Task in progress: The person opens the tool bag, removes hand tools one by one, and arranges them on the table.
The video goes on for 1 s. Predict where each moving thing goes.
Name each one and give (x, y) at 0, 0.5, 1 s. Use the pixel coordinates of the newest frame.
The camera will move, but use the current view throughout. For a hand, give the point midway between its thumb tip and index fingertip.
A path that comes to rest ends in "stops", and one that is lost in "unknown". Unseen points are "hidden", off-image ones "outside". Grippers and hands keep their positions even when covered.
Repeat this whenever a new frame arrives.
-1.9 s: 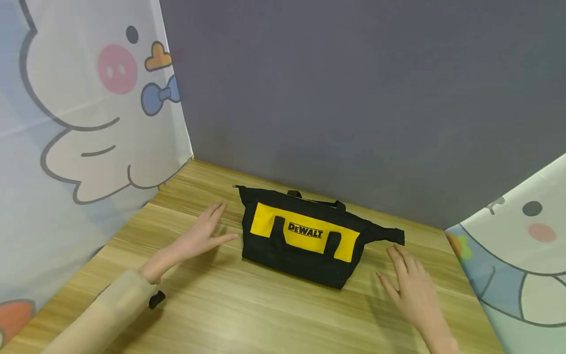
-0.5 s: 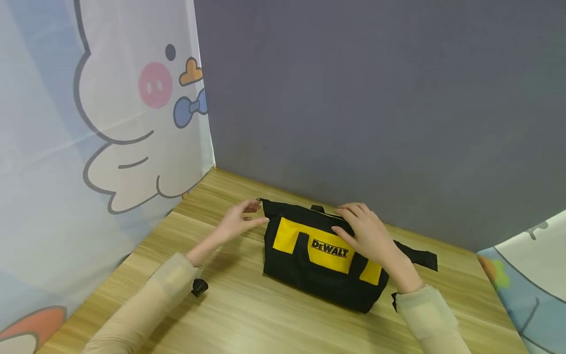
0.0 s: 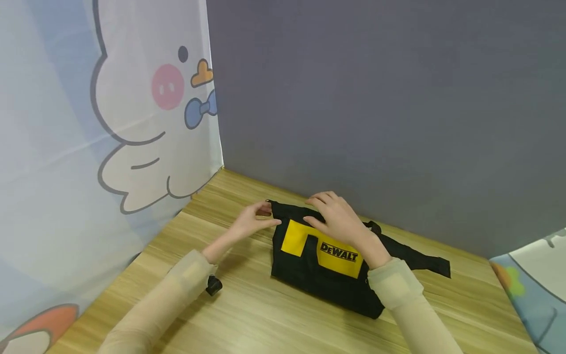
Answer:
right hand: (304, 214) (276, 207) (265, 207)

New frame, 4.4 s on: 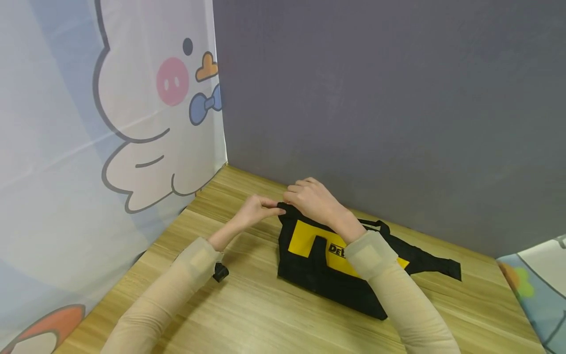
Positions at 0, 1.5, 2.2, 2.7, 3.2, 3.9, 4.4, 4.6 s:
left hand: (283, 214) (281, 209) (281, 209) (280, 209) (276, 206) stops
right hand: (288, 205) (293, 203) (295, 203) (301, 204) (313, 209) (322, 212) (330, 214) (335, 214)

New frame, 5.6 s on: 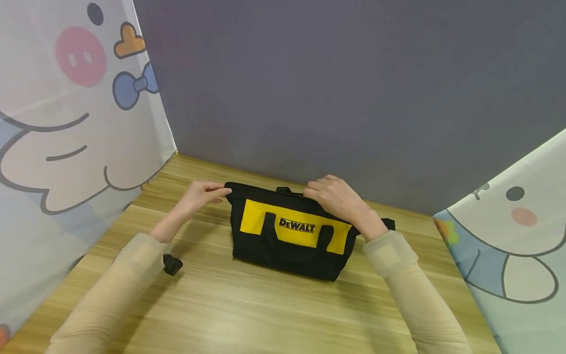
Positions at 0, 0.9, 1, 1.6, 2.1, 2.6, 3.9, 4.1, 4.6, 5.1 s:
right hand: (311, 195) (327, 200) (330, 201) (337, 201) (342, 203) (358, 208) (385, 215) (386, 215) (399, 219) (401, 223)

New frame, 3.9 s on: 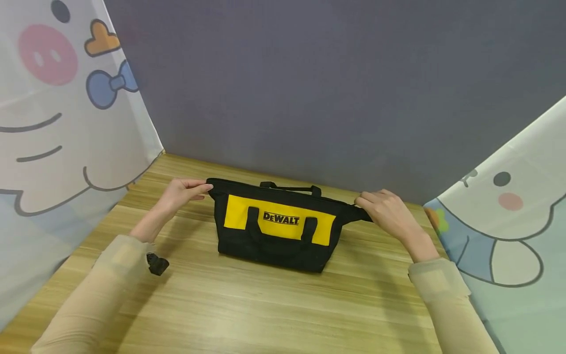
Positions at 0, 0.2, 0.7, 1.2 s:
right hand: (365, 205) (367, 205) (381, 209) (382, 214)

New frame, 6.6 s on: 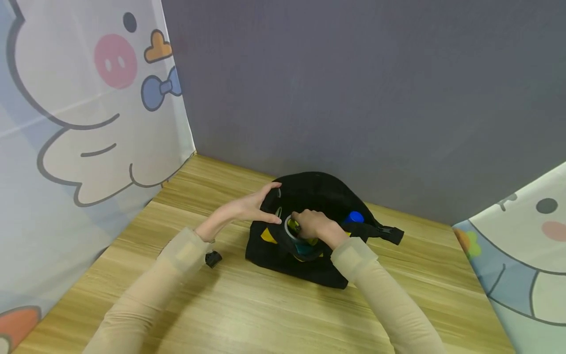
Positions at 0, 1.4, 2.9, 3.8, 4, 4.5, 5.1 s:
yellow glue stick: (300, 230) (301, 214) (340, 194) (377, 201) (385, 204) (411, 210) (427, 223)
right hand: (294, 230) (300, 219) (339, 198) (376, 206) (385, 208) (413, 214) (431, 227)

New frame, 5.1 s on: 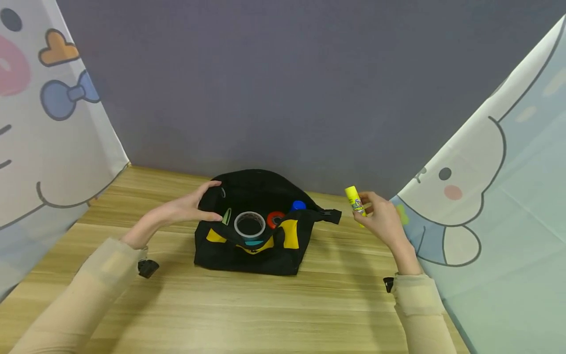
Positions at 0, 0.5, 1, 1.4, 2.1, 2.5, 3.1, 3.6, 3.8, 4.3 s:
yellow glue stick: (356, 204) (358, 215) (356, 221) (352, 226) (348, 229) (346, 230) stops
right hand: (360, 207) (363, 212) (360, 216) (355, 221) (351, 225) (349, 226) (345, 225) (344, 227) stops

